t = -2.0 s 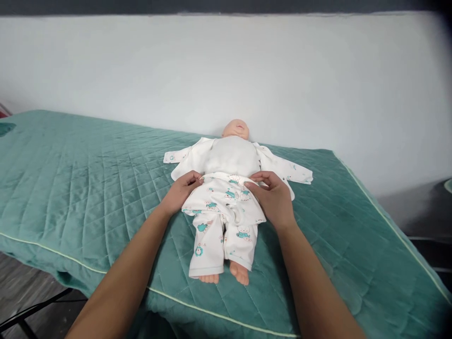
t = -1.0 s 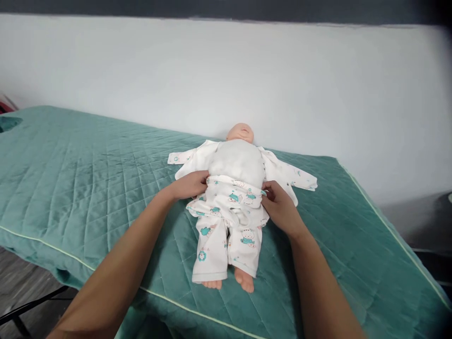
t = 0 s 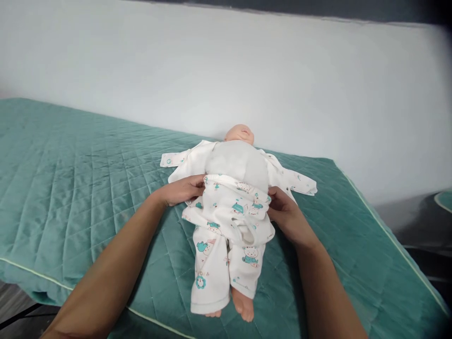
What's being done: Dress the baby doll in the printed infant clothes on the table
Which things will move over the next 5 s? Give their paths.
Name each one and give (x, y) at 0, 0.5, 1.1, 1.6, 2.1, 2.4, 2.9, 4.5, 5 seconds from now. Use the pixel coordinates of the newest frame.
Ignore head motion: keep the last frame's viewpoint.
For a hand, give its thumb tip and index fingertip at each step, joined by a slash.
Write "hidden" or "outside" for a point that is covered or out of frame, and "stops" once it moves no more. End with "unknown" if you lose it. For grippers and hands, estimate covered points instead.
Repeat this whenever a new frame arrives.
left hand: (207, 195)/(216, 190) (204, 192)/(207, 193) (207, 181)/(208, 174) (221, 179)/(215, 181) (219, 164)/(212, 166) (213, 169)/(209, 168) (211, 167)/(209, 171) (205, 181)/(203, 176) (210, 188)/(212, 178)
right hand: (257, 206)/(260, 199) (255, 204)/(260, 199) (266, 192)/(267, 188) (261, 185)/(262, 184) (258, 182)/(260, 186) (259, 182)/(260, 186) (257, 178)/(259, 183) (260, 192)/(262, 189) (254, 198)/(256, 190)

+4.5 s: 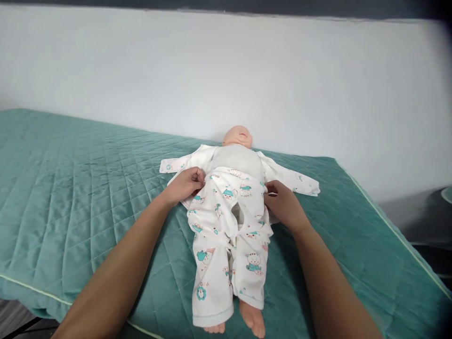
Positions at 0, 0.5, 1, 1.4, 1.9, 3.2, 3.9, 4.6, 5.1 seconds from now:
white printed baby pants: (230, 235) (230, 235) (229, 229) (233, 226) (229, 232) (228, 224) (229, 216) (228, 219) (228, 220)
left hand: (205, 186)/(203, 181) (211, 193)/(212, 183) (215, 181)/(215, 172) (217, 182)/(220, 175) (208, 168)/(207, 164) (222, 152)/(218, 156) (225, 147)/(221, 151) (214, 164)/(214, 164) unknown
right hand: (262, 195)/(263, 192) (256, 201)/(258, 193) (255, 187)/(254, 184) (264, 191)/(261, 186) (265, 181)/(266, 181) (253, 164)/(257, 173) (250, 153)/(255, 161) (262, 176)/(262, 175) (258, 184)/(260, 189)

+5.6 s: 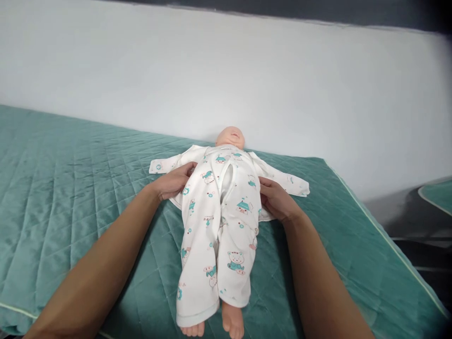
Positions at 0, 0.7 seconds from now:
right hand: (249, 185)/(245, 183) (246, 194)/(249, 192)

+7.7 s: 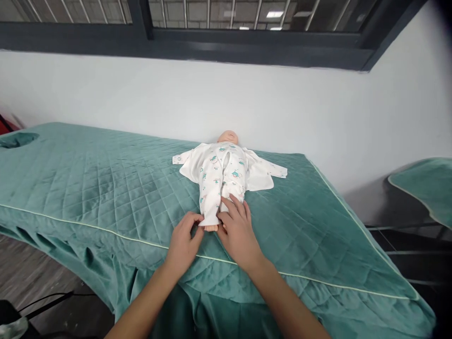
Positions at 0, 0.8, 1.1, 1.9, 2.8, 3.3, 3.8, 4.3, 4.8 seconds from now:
white printed baby pants: (222, 181) (223, 181) (225, 183) (221, 192) (226, 186) (225, 189) (223, 193) stops
left hand: (202, 225)/(206, 224) (221, 218)/(225, 214) (223, 219)/(226, 220) (206, 189)/(210, 184) (213, 188)/(212, 186) (210, 182)/(210, 185) (205, 194)/(210, 190) (188, 176)/(193, 178) (183, 173)/(179, 168)
right hand: (221, 223)/(216, 224) (237, 222)/(234, 220) (239, 223)/(238, 226) (241, 192)/(235, 185) (238, 189)/(234, 185) (243, 193)/(240, 196) (246, 196)/(241, 200) (269, 187)/(270, 183) (262, 168)/(261, 169)

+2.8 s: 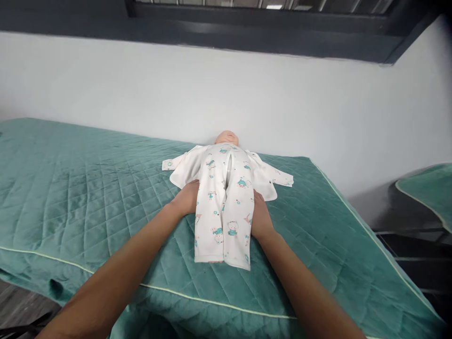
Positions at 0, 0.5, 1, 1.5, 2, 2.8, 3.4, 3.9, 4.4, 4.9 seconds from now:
white printed baby pants: (225, 202) (222, 206) (220, 211) stops
white printed baby shirt: (263, 175) (263, 175) (263, 175) (260, 182) (259, 181) (234, 167) (224, 178) (227, 184) (227, 188) (226, 189)
left hand: (209, 200)/(207, 198) (205, 194)/(205, 197) (199, 209)/(205, 204) (178, 187)/(185, 188) (173, 182)/(169, 176) (179, 168)/(178, 172) (216, 158)/(217, 165) (224, 145)/(223, 149) (228, 144)/(229, 146) (231, 143)/(229, 146)
right hand: (238, 203)/(233, 197) (244, 208)/(241, 212) (248, 212)/(242, 217) (274, 201)/(275, 194) (267, 179)/(266, 180) (242, 154)/(242, 156) (238, 153)/(238, 155) (238, 152)/(233, 151) (233, 151)/(229, 146) (231, 152)/(227, 147)

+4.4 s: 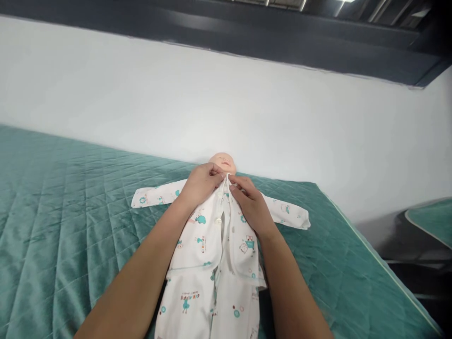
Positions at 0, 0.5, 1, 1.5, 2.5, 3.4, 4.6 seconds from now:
left hand: (224, 174)/(225, 176) (229, 174)/(226, 176) (224, 176)/(226, 180) (223, 180)/(225, 173) (222, 182)/(226, 172) (221, 182)/(224, 185) (220, 182)/(226, 185)
right hand: (231, 186)/(226, 176) (229, 187)/(223, 178) (229, 187)/(225, 179) (228, 187)/(225, 179) (226, 192)/(226, 182) (234, 184)/(229, 186) (232, 187)/(227, 188)

